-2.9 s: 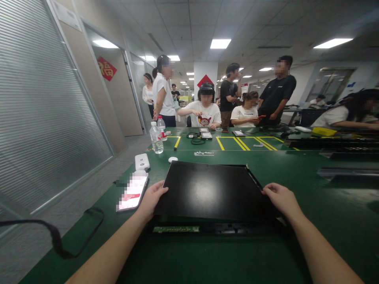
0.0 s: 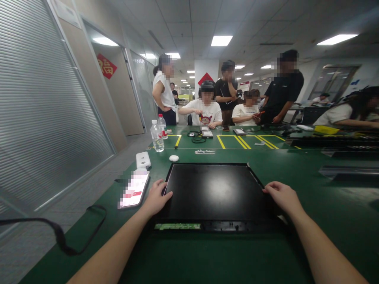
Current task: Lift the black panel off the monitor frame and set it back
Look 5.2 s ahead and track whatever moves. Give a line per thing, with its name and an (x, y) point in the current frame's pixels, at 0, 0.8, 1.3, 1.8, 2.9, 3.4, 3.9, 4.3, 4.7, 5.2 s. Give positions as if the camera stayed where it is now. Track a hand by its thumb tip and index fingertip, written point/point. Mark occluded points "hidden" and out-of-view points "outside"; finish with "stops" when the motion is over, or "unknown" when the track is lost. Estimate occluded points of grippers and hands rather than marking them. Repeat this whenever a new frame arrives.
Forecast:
left hand: (170, 192)/(168, 186) (171, 216)/(179, 194) (168, 221)/(179, 194) (169, 222)/(181, 199) (163, 191)/(168, 188) (166, 184)/(163, 176) (170, 188)/(166, 177) (170, 183)/(170, 178) (167, 184)/(170, 177) (171, 183)/(173, 178)

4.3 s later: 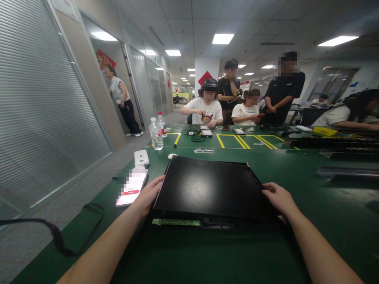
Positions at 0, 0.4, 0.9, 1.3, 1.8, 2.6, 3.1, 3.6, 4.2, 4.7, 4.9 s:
black glossy display panel: (211, 186) (211, 186) (212, 187) (212, 186) (213, 182) (215, 176) (233, 181) (279, 166) (294, 171) (288, 172) (286, 172)
left hand: (168, 182)/(168, 176) (166, 183)/(168, 176) (170, 182)/(171, 177) (172, 184)/(172, 175) (171, 181)/(170, 170) (163, 177)/(163, 169) (169, 182)/(171, 180) (165, 192)/(173, 186) (162, 190)/(169, 185) stops
right hand: (264, 190)/(262, 188) (265, 191)/(262, 188) (267, 192)/(262, 188) (266, 191)/(262, 187) (264, 184)/(260, 184) (273, 176)/(260, 172) (282, 182)/(281, 179) (304, 183)/(318, 188) (306, 185)/(324, 187) unknown

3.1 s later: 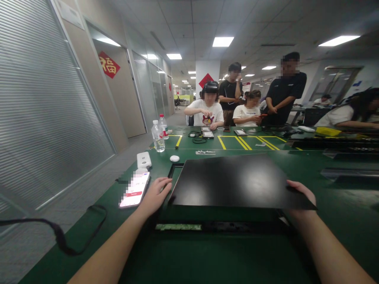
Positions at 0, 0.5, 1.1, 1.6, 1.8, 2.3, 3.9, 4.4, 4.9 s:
black glossy display panel: (235, 182) (281, 167) (296, 172) (290, 173) (288, 173) (284, 173) (285, 171) (258, 172) (228, 174)
left hand: (171, 184)/(173, 182) (167, 194)/(175, 188) (165, 192)/(172, 187) (163, 193)/(172, 188) (163, 193)/(173, 188) (161, 195)/(174, 190) (164, 193)/(174, 189) (167, 182)/(170, 177) (162, 180)/(167, 173)
right hand: (284, 184)/(283, 181) (307, 184)/(322, 189) (310, 186)/(327, 188) unknown

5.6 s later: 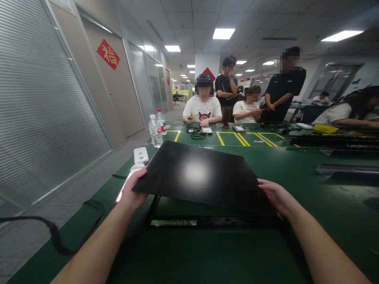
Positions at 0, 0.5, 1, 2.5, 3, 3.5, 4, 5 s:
black glossy display panel: (203, 175) (201, 176) (202, 177) (208, 181) (209, 182) stops
left hand: (149, 170)/(153, 165) (152, 172)/(156, 167) (154, 173)/(159, 167) (163, 183)/(163, 177) (161, 184)/(162, 180) (165, 182)/(166, 177) (165, 184)/(169, 174) (166, 183)/(168, 174)
right hand: (257, 188)/(249, 181) (263, 184)/(260, 178) (264, 184)/(260, 178) (266, 183)/(264, 183) (266, 184)/(263, 184) (266, 184)/(263, 184) (266, 185)/(263, 184) (263, 188)/(258, 188)

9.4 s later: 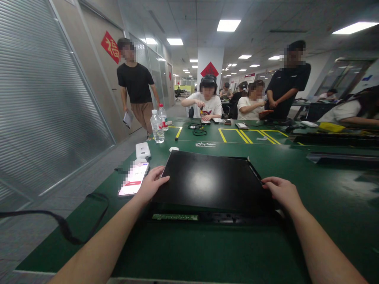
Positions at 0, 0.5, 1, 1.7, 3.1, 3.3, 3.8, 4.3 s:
left hand: (170, 176)/(168, 169) (171, 181)/(168, 175) (171, 184)/(168, 178) (171, 184)/(168, 177) (175, 196)/(175, 179) (174, 207)/(181, 190) (168, 210)/(178, 186) (168, 184)/(164, 176)

